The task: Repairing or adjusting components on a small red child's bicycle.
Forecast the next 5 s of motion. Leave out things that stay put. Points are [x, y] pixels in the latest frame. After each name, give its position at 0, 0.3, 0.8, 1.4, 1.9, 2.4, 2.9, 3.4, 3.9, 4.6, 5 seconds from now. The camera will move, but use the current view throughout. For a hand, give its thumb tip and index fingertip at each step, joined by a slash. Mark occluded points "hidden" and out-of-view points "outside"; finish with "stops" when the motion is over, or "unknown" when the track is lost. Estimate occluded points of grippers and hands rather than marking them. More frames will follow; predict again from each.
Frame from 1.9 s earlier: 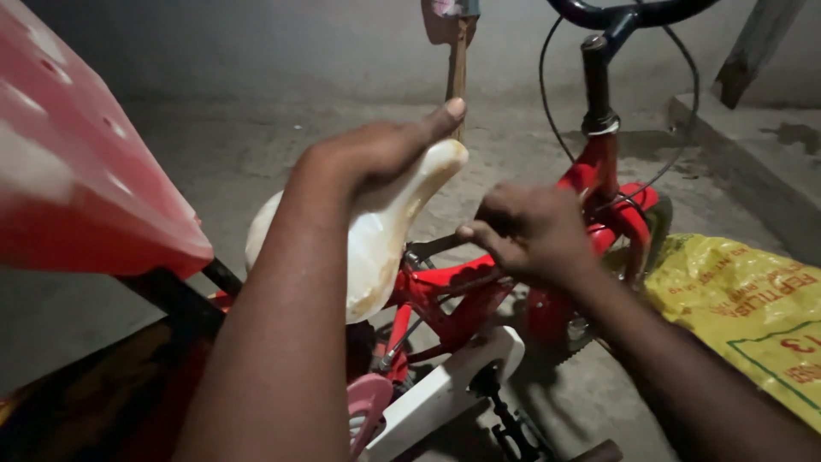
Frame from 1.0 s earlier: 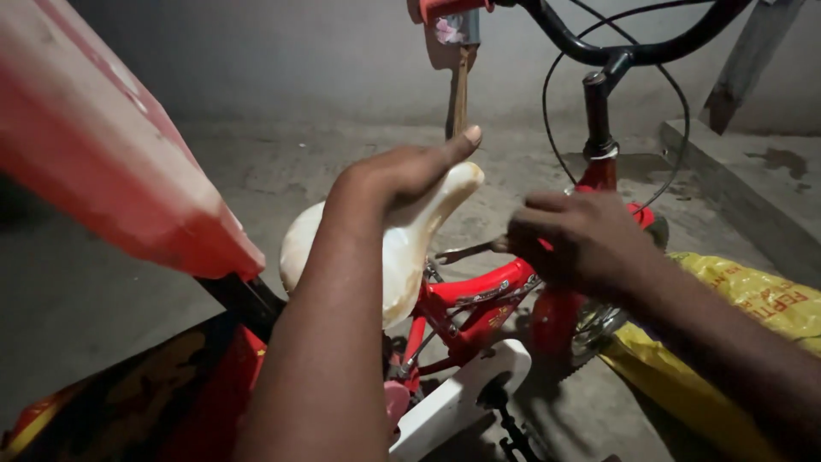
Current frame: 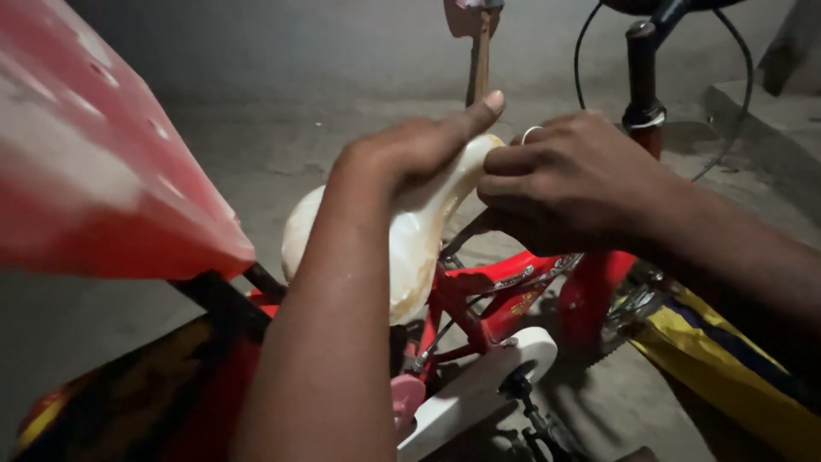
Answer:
metal open-end wrench: [467, 232] [464, 228] [455, 290] [466, 327] [477, 238] [469, 240] [474, 237] [472, 242] [446, 311] [493, 232] [486, 230]
small red child's bicycle: [484, 285] [479, 280] [491, 281] [502, 282] [491, 287] [483, 290] [491, 286] [487, 291] [496, 288] [500, 278] [501, 281]
left hand: [500, 104]/[469, 144] [500, 98]/[459, 140] [495, 111]/[465, 135] [510, 101]/[460, 129] [510, 109]/[468, 140] [505, 108]/[463, 142] [504, 108]/[468, 145] [505, 110]/[466, 136] [502, 109]/[462, 126] [516, 96]/[472, 127] [518, 100]/[476, 132]
right hand: [514, 211]/[499, 189] [492, 216]/[513, 196] [475, 305]/[470, 325] [485, 340]/[479, 349] [511, 222]/[526, 202] [523, 207]/[501, 196] [524, 202]/[491, 187] [495, 231]/[528, 212] [465, 322]/[457, 319] [535, 224]/[547, 198] [511, 218]/[533, 197]

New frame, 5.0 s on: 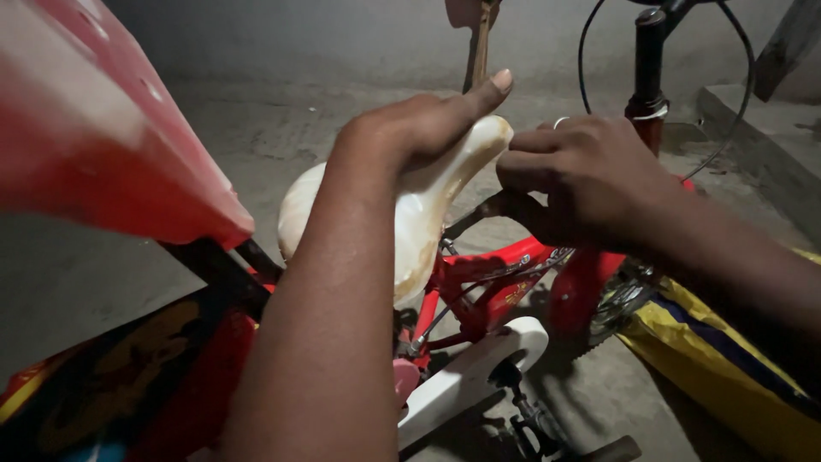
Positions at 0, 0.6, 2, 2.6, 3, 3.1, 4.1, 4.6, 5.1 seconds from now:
metal open-end wrench: [473, 217] [460, 285] [469, 216] [462, 271] [491, 274] [512, 236] [465, 209] [460, 252] [481, 207]
small red child's bicycle: [488, 269] [490, 271] [483, 267] [495, 260] [492, 259] [488, 266] [482, 265] [497, 247] [486, 262]
left hand: [509, 84]/[469, 117] [506, 89]/[462, 114] [508, 78]/[472, 116] [504, 81]/[462, 111] [506, 68]/[460, 100] [510, 70]/[465, 103] [516, 74]/[474, 108] [506, 69]/[459, 95] [509, 65]/[461, 109]
right hand: [500, 205]/[522, 185] [484, 288]/[477, 312] [494, 205]/[517, 181] [475, 281]/[474, 293] [512, 282]/[519, 294] [535, 243]/[553, 249] [501, 193]/[500, 168] [483, 259]/[483, 284] [524, 196]/[539, 178]

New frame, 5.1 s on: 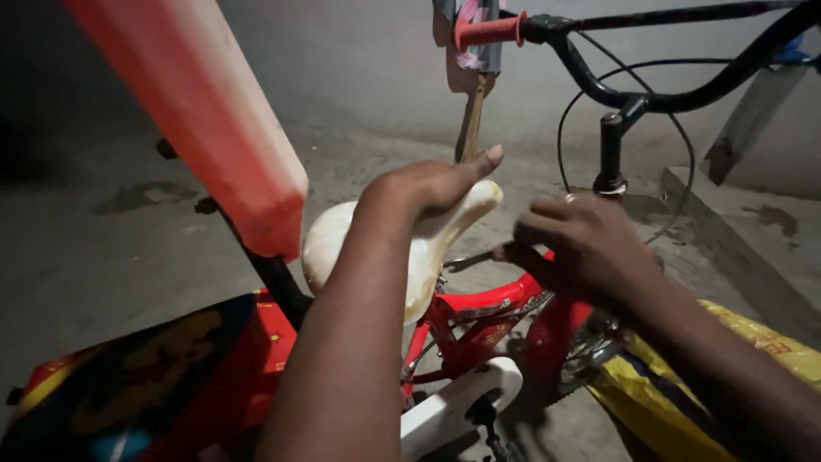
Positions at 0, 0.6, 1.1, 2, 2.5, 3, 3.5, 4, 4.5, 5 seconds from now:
metal open-end wrench: [477, 259] [465, 259] [467, 268] [461, 270] [452, 285] [423, 309] [485, 289] [465, 274] [469, 280] [460, 291]
small red child's bicycle: [478, 307] [478, 308] [478, 308] hidden hidden hidden [465, 314] [474, 318] [483, 311] [504, 291]
right hand: [514, 253]/[526, 239] [491, 249]/[500, 231] [507, 266]/[500, 239] [464, 269]/[505, 269] [463, 288]/[482, 309] [437, 315]/[413, 336] [503, 293]/[507, 288] [488, 264]/[484, 256] [480, 287]/[505, 285] [463, 295]/[471, 314]

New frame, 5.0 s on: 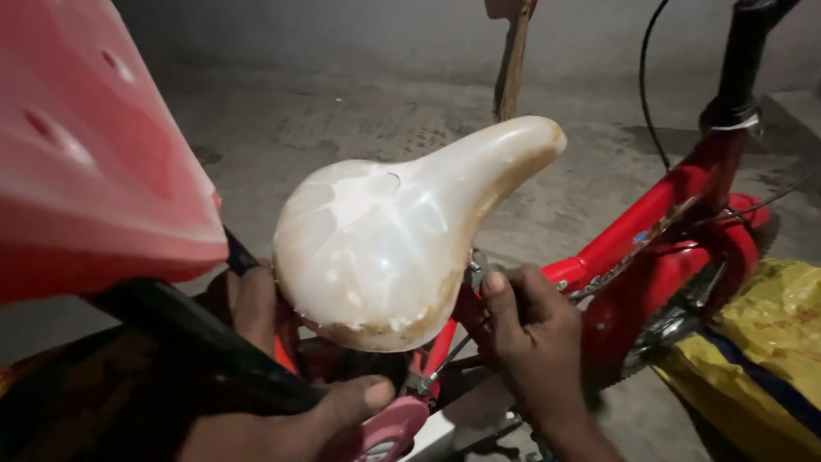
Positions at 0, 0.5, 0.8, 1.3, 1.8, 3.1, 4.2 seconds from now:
metal open-end wrench: [480, 273] [440, 302] [510, 302] [483, 247] [487, 247] [472, 273] [471, 253]
small red child's bicycle: [545, 282] [510, 292] [520, 295] [503, 316] [507, 306] [504, 287] [494, 311]
left hand: [383, 395]/[306, 251] [377, 382]/[310, 284] [375, 386]/[316, 285] [371, 405]/[315, 284] [379, 396]/[314, 290] [345, 371]/[297, 300] [354, 417]/[276, 276]
right hand: [483, 280]/[495, 305] [458, 318]/[440, 325] [535, 330]/[521, 309] [525, 225]/[490, 218] [518, 242]/[515, 217] [499, 277]/[507, 282] [476, 235]/[507, 205]

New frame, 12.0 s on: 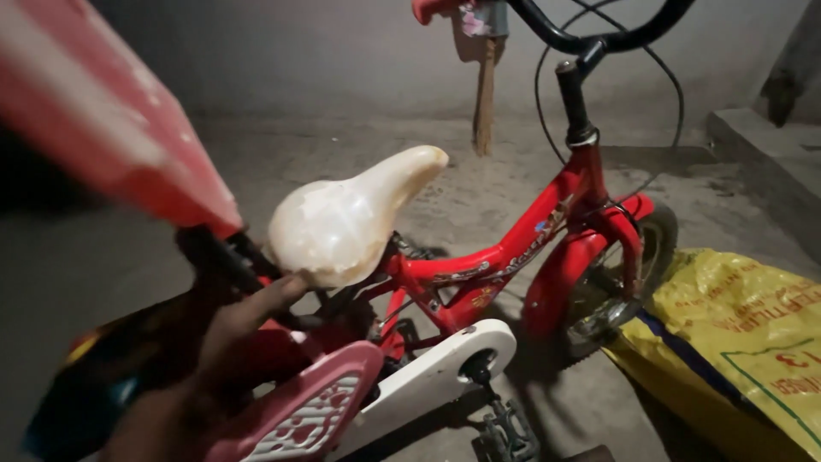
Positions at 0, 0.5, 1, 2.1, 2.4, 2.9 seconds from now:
small red child's bicycle: [446, 275] [466, 290] [437, 325] [451, 322] [446, 326] [450, 310]
black bicycle pedal and crank: [505, 432] [505, 443] outside outside [509, 438] [486, 428]
left hand: [290, 380]/[289, 289] [347, 279]/[336, 278] [337, 295]/[350, 270] [343, 273]/[346, 266] [340, 282]/[359, 271] [331, 276]/[325, 259]

